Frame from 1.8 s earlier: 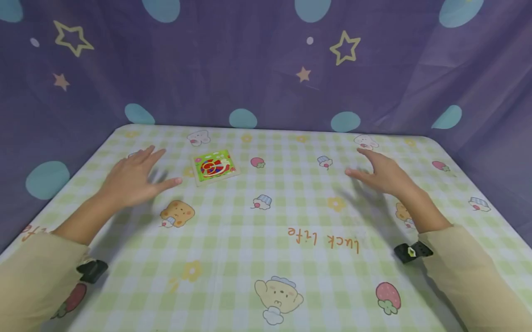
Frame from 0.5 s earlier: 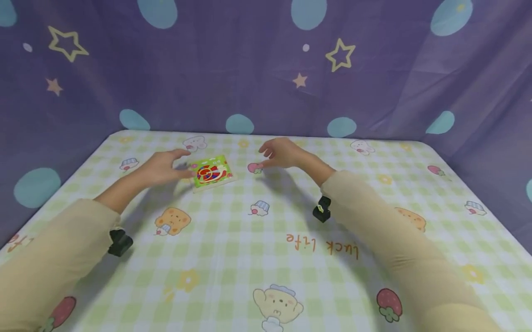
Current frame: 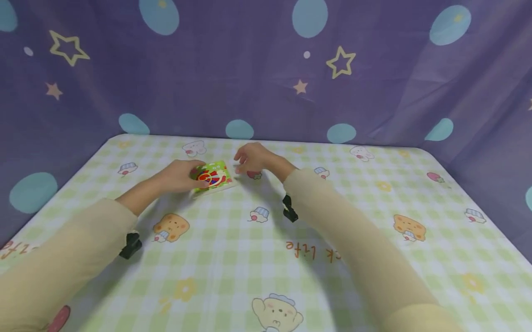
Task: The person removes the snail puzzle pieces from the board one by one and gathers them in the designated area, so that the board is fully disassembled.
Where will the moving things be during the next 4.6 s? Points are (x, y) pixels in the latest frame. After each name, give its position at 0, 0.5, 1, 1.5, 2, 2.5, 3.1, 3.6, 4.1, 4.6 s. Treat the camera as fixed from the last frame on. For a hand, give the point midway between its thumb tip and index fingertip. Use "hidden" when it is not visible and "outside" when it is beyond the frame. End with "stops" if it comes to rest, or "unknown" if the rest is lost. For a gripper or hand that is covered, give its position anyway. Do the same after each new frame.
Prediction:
wooden snail puzzle board: (211, 178) (211, 178) (211, 179) (219, 185) (237, 197) (253, 212) (269, 233) (272, 239) stops
left hand: (201, 173) (202, 175) (203, 177) (212, 184) (228, 197) (243, 213) (258, 232) (262, 241) stops
right hand: (229, 167) (212, 173) (213, 177) (223, 185) (242, 199) (258, 215) (273, 237) (277, 245) (277, 244) (278, 237)

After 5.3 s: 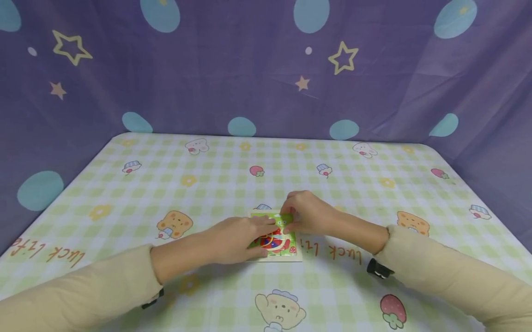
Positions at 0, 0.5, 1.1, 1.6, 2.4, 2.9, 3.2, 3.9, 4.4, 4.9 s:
green and white corner puzzle piece: (288, 220) (288, 220) (288, 220) (287, 220) (287, 220) (287, 220) (286, 219) (285, 217) (291, 217) (316, 215)
right hand: (276, 224) (280, 223) (280, 223) (279, 222) (280, 222) (279, 222) (280, 222) (277, 218) (285, 214) (312, 210)

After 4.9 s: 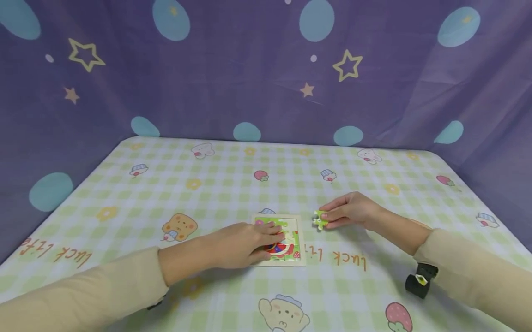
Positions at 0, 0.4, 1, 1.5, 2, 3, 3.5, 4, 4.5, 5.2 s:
green and white corner puzzle piece: (320, 219) (341, 209) (358, 213) (358, 214) (358, 214) (364, 215) stops
right hand: (316, 214) (336, 205) (349, 209) (351, 210) (351, 211) (349, 204) (302, 216) (279, 229) (278, 226) (277, 222)

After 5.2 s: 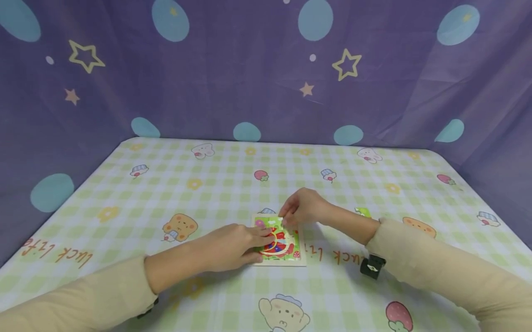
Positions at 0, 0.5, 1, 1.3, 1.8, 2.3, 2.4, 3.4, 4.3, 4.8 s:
green and red edge puzzle piece: (277, 223) (276, 223) (276, 222) (280, 219) (309, 213) (335, 213) (337, 213) (348, 215) stops
right hand: (277, 222) (274, 220) (271, 221) (278, 217) (307, 210) (331, 209) (334, 209) (334, 207) (274, 223) (260, 226)

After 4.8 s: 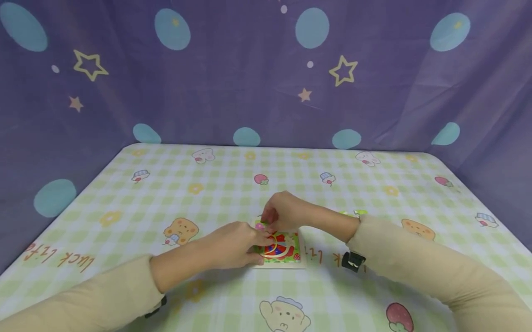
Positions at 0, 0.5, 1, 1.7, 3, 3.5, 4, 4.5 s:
corner puzzle piece with pink flower: (262, 227) (262, 227) (262, 226) (262, 227) (260, 226) (267, 221) (295, 216) (314, 216)
right hand: (260, 228) (260, 226) (257, 222) (259, 220) (255, 223) (262, 218) (290, 212) (308, 212)

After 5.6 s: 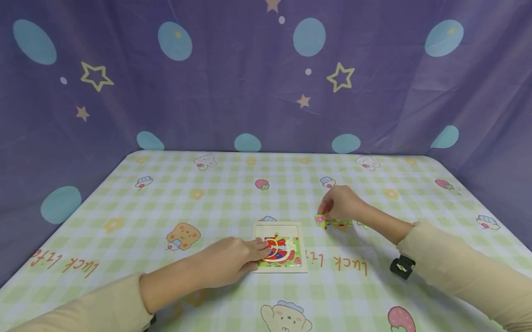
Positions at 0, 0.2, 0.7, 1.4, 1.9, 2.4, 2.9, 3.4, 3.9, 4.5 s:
left hand: (259, 259) (259, 259) (260, 259) (265, 256) (278, 268) (277, 271) stops
right hand: (316, 218) (317, 218) (290, 235) (285, 243) (285, 244) (285, 244) stops

